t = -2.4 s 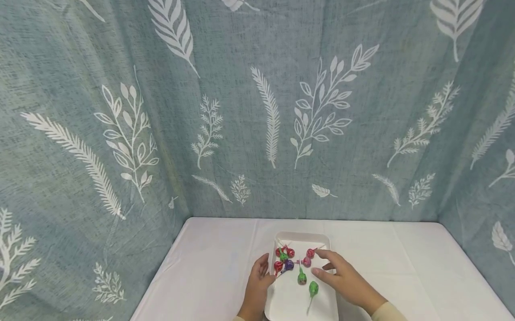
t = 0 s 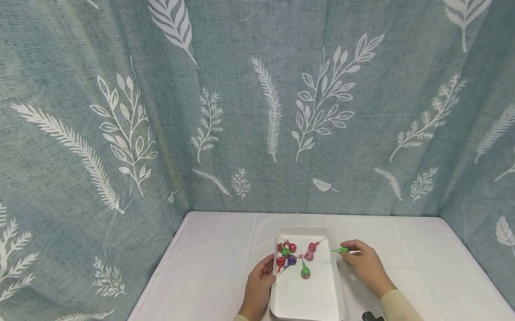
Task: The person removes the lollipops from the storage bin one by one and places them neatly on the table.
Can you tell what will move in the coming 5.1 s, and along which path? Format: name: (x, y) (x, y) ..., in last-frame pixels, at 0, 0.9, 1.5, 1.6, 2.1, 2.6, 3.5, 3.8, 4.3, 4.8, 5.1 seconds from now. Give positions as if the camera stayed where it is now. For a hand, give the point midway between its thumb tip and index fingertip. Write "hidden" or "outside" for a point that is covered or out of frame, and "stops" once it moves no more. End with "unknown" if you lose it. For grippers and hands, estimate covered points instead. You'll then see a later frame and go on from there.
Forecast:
green lollipop: (342, 251) (365, 245) (365, 246) (365, 246) (366, 243) (368, 244) hidden hidden (368, 240) stops
right hand: (328, 246) (352, 241) (353, 240) (352, 240) (353, 239) (355, 239) (341, 230) (326, 230) (306, 235) (297, 245) (292, 252)

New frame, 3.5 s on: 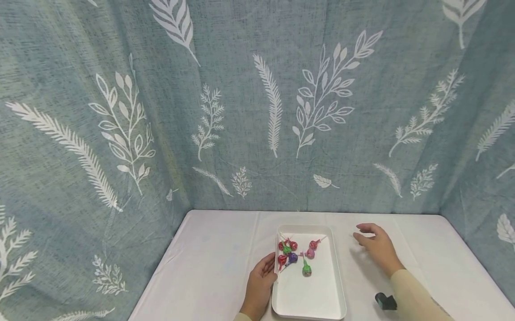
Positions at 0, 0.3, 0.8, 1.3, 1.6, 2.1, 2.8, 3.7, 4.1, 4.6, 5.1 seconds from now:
green lollipop: (307, 269) (307, 269) (307, 269) (307, 269) (307, 269) (306, 265) (307, 256) (320, 243) (329, 242) (340, 243) (349, 244)
right hand: (342, 228) (328, 228) (308, 234) (299, 243) (295, 251) (291, 265) (294, 253) (308, 238) (315, 237) (327, 237) (335, 239)

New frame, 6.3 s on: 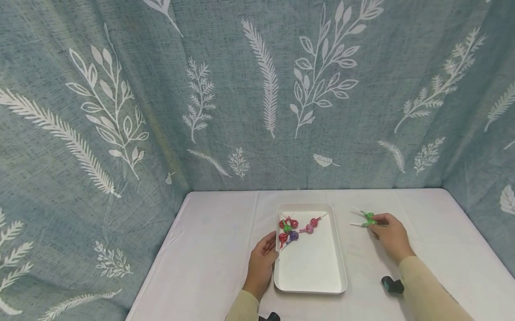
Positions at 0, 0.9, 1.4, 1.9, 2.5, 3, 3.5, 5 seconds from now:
right hand: (357, 220) (359, 220) (360, 218) (356, 212) (337, 208) (318, 205) (305, 209) (296, 229)

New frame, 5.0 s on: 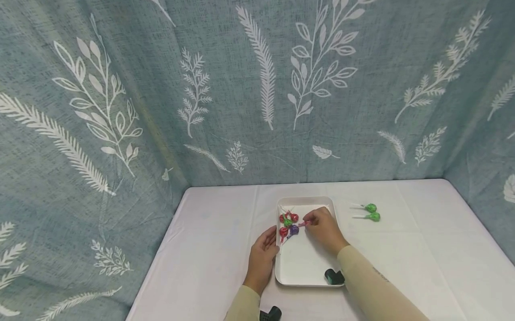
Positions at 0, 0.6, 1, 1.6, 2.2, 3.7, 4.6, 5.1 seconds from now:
pink lollipop: (307, 224) (303, 226) (303, 225) (304, 219) (304, 219) (316, 210) (335, 207) (343, 210)
right hand: (294, 221) (291, 225) (290, 223) (290, 217) (291, 217) (303, 207) (321, 204) (328, 207)

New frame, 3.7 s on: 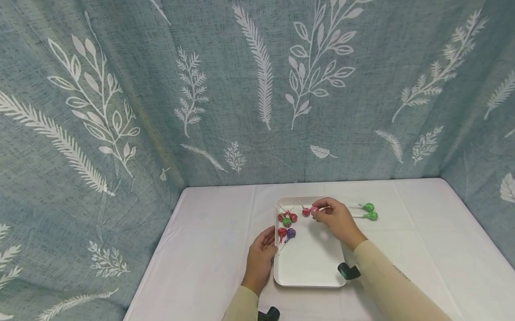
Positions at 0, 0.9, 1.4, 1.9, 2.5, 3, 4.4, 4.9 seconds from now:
pink lollipop: (314, 210) (333, 206) (341, 209) (349, 212) (355, 214) (366, 216) (373, 220) (373, 220)
right hand: (301, 208) (319, 204) (326, 207) (333, 208) (341, 209) (351, 212) (360, 217) (360, 217)

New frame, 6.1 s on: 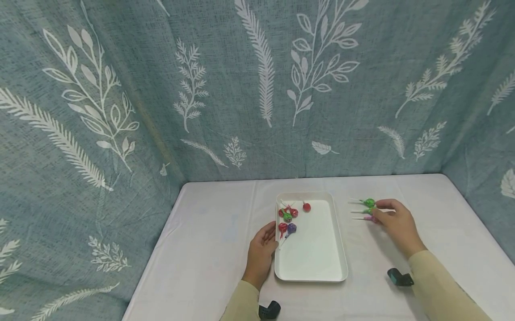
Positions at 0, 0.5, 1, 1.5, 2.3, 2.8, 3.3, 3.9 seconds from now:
right hand: (359, 205) (345, 201) (324, 203) (310, 202) (300, 204) (294, 205) (292, 210) (291, 216)

